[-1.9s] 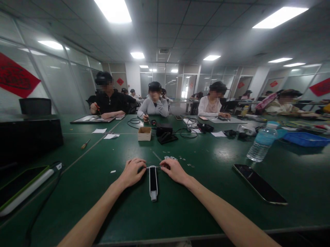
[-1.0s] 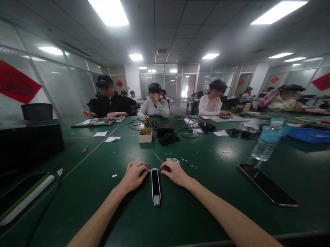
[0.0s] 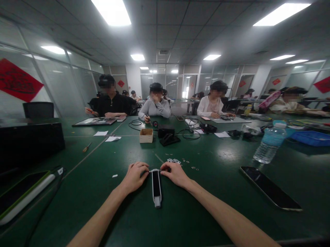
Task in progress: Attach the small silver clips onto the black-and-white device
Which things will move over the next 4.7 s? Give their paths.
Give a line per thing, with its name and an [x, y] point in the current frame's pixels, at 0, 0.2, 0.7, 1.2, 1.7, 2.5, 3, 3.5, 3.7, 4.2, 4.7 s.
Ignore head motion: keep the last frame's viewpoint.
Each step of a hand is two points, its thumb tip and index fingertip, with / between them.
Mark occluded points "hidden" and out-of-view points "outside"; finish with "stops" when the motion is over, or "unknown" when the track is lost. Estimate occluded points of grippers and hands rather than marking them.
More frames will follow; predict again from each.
small silver clip: hidden hidden hidden hidden hidden hidden [169, 165] [192, 167] [192, 166] hidden hidden
right hand: [161, 173]/[160, 170] [161, 173]/[160, 170] [160, 173]/[158, 170] [160, 172]/[158, 170] [161, 172]/[159, 170] [161, 173]/[160, 170] [170, 167]/[168, 164] [195, 167]/[194, 166] [194, 167]/[193, 167] [171, 165]/[171, 165] [164, 170]/[162, 170]

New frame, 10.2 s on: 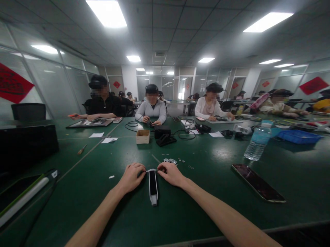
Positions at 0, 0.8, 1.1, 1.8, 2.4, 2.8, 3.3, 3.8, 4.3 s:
right hand: [159, 172]/[157, 170] [158, 172]/[157, 170] [158, 173]/[157, 171] [159, 172]/[156, 171] [159, 172]/[157, 171] [160, 172]/[158, 168] [194, 166]/[193, 167] [194, 168]/[194, 169] [192, 167]/[191, 167]

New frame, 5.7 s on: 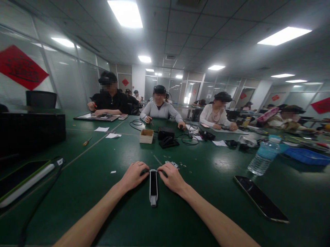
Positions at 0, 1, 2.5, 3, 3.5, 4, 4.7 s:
right hand: [160, 172]/[157, 172] [160, 170]/[156, 168] [163, 172]/[161, 173] [162, 172]/[161, 173] [161, 171]/[160, 172] [161, 172]/[160, 172] [192, 167]/[191, 168]

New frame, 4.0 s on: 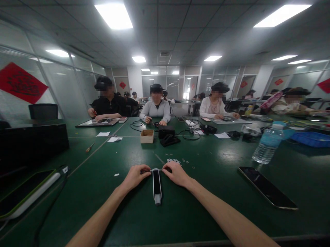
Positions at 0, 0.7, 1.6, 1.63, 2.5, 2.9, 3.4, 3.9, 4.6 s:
right hand: [163, 170]/[163, 171] [195, 163]/[194, 164] [199, 168]/[197, 168] [199, 168]/[197, 168] [195, 168]/[198, 167] [194, 167]/[197, 165] [194, 164]/[196, 164] [188, 164]/[190, 167] [178, 166]/[180, 168]

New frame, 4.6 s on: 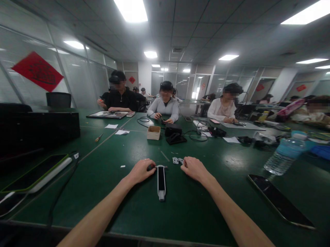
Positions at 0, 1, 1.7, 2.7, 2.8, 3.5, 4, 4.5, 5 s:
small silver clip: [181, 165] [181, 165] [173, 167] [163, 168] [163, 168] hidden hidden hidden hidden
left hand: [155, 169]/[156, 168] [155, 169]/[156, 169] [156, 166]/[156, 163] [161, 170]/[163, 169] [161, 170]/[162, 169] [151, 165]/[153, 165] [153, 168]/[156, 168] stops
right hand: [184, 165]/[185, 167] [183, 165]/[185, 167] [173, 169]/[174, 171] [164, 167]/[163, 171] [164, 167]/[163, 171] [171, 166]/[169, 166] [169, 168]/[167, 169] stops

